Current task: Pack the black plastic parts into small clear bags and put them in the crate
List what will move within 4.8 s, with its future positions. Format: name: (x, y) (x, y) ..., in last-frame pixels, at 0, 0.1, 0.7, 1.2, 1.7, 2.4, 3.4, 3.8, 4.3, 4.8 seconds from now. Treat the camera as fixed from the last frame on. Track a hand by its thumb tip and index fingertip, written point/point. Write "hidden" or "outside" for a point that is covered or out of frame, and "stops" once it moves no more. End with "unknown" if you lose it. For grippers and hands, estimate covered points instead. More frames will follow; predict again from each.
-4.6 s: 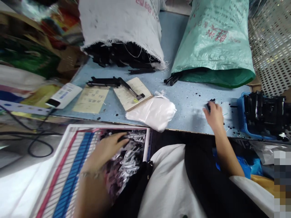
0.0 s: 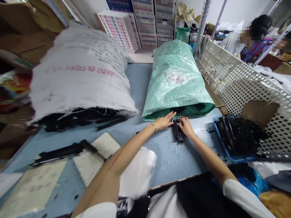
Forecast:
black plastic part: (178, 130) (177, 133) (179, 185) (173, 182) (162, 179) (174, 167) (182, 176) stops
black plastic part: hidden hidden (170, 119) (170, 119) (170, 119) (170, 119) (166, 150) (172, 154) (184, 163) (184, 163)
black plastic part: hidden hidden (197, 107) (197, 107) (197, 107) (197, 107) (197, 107) (197, 107) (185, 126) (176, 152)
left hand: (173, 123)/(175, 114) (172, 123)/(172, 114) (183, 156)/(180, 154) (174, 151)/(176, 148) (170, 152)/(165, 144) (175, 145)/(174, 142) (168, 144)/(170, 143) (170, 149)/(169, 142) (173, 143)/(173, 137) (177, 147)/(173, 138)
right hand: (177, 124)/(178, 121) (175, 132)/(178, 123) (184, 152)/(184, 145) (177, 190)/(175, 175) (178, 167)/(176, 173) (161, 134)/(165, 134) (174, 158)/(177, 159) (187, 119)/(187, 119) (190, 124)/(189, 128) (178, 142)/(179, 140)

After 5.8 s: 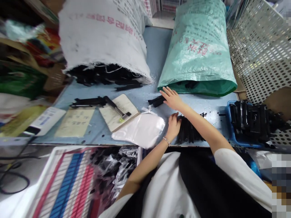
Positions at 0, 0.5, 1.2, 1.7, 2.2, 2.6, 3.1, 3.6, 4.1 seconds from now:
black plastic part: (157, 101) (167, 117) (167, 118) (176, 129) stops
black plastic part: (191, 85) (191, 85) (191, 85) (191, 89) (183, 120) (171, 119) (167, 125) (166, 146) (170, 125)
left hand: (180, 120)/(179, 114) (170, 114)/(171, 112) (170, 116)/(167, 114) (172, 120)/(170, 113) (184, 118)/(185, 112) (169, 113)/(176, 115) (166, 121)/(165, 116) (165, 135)/(168, 137) (149, 127)/(147, 127)
right hand: (166, 100)/(161, 94) (175, 114)/(175, 112) (170, 125)/(174, 125) (189, 92)/(188, 88) (189, 115)/(189, 109) (177, 122)/(177, 126) (191, 126)/(190, 121) (179, 150)/(177, 141) (174, 136)/(173, 135)

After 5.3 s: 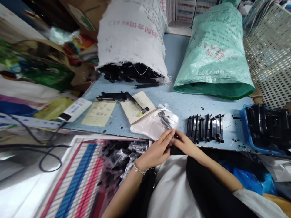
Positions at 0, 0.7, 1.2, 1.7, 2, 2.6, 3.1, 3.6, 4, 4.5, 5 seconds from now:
black plastic part: (199, 128) (199, 128) (199, 128) (199, 128) (199, 128) (199, 128) (193, 122) (185, 122) (188, 138) (187, 130) (184, 128)
black plastic part: (191, 128) (188, 126) (176, 121) (174, 135) (169, 125) hidden hidden hidden hidden hidden hidden
small clear bag: hidden hidden hidden hidden hidden hidden (166, 125) (167, 125) (176, 125) (181, 130) (183, 127)
left hand: (170, 147)/(178, 131) (160, 135)/(159, 133) (167, 126)/(166, 128) (159, 128)/(163, 118) (170, 145)/(180, 134) (147, 137)/(147, 134) (165, 126)/(163, 127) (162, 127)/(163, 127) (173, 130)/(178, 120) (174, 135)/(180, 130) (183, 151)/(194, 142)
right hand: (170, 139)/(169, 135) (196, 117)/(189, 116) (176, 131)/(174, 131) (181, 144)/(177, 145) (171, 137)/(172, 138) (203, 123)/(205, 122) (195, 128)/(193, 125) (186, 128)/(185, 130) (191, 142)/(186, 146) (187, 134)/(185, 136) (182, 138)/(180, 138)

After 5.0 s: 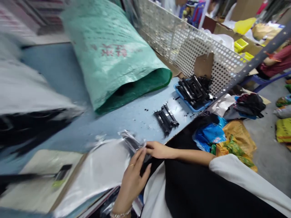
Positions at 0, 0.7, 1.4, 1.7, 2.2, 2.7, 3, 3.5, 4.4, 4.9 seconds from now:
black plastic part: (170, 116) (170, 116) (170, 116) (170, 116) (170, 116) (170, 116) (170, 116) (170, 116) (151, 122) (117, 150)
black plastic part: (162, 122) (162, 120) (126, 142) (125, 137) (127, 152) (124, 149) (125, 149) outside hidden hidden
small clear bag: hidden hidden (110, 157) (110, 156) (115, 154) (121, 150) (123, 149) (100, 214) hidden hidden
left hand: (148, 163)/(149, 148) (111, 192)/(114, 196) (112, 158)/(115, 160) (102, 170)/(113, 160) (117, 170)/(113, 150) (138, 168)/(134, 150) (138, 166)/(137, 146) outside/(96, 203) (118, 158)/(118, 159) unknown
right hand: (140, 153)/(140, 154) (165, 122)/(163, 114) (130, 149)/(130, 148) (128, 143)/(132, 142) (130, 155)/(133, 153) (132, 152)/(139, 150) (136, 149)/(135, 142) (139, 149)/(133, 152) (160, 124)/(158, 125) (130, 154)/(130, 153)

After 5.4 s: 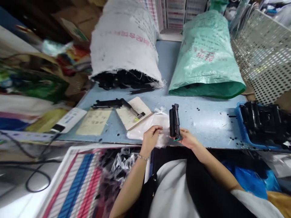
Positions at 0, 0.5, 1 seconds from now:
black plastic part: (175, 122) (184, 131) (168, 129)
left hand: (159, 130)/(162, 128) (158, 132)/(162, 124) (167, 144)/(172, 130)
right hand: (176, 130)/(173, 132) (184, 139)/(180, 141) (171, 136)/(172, 138)

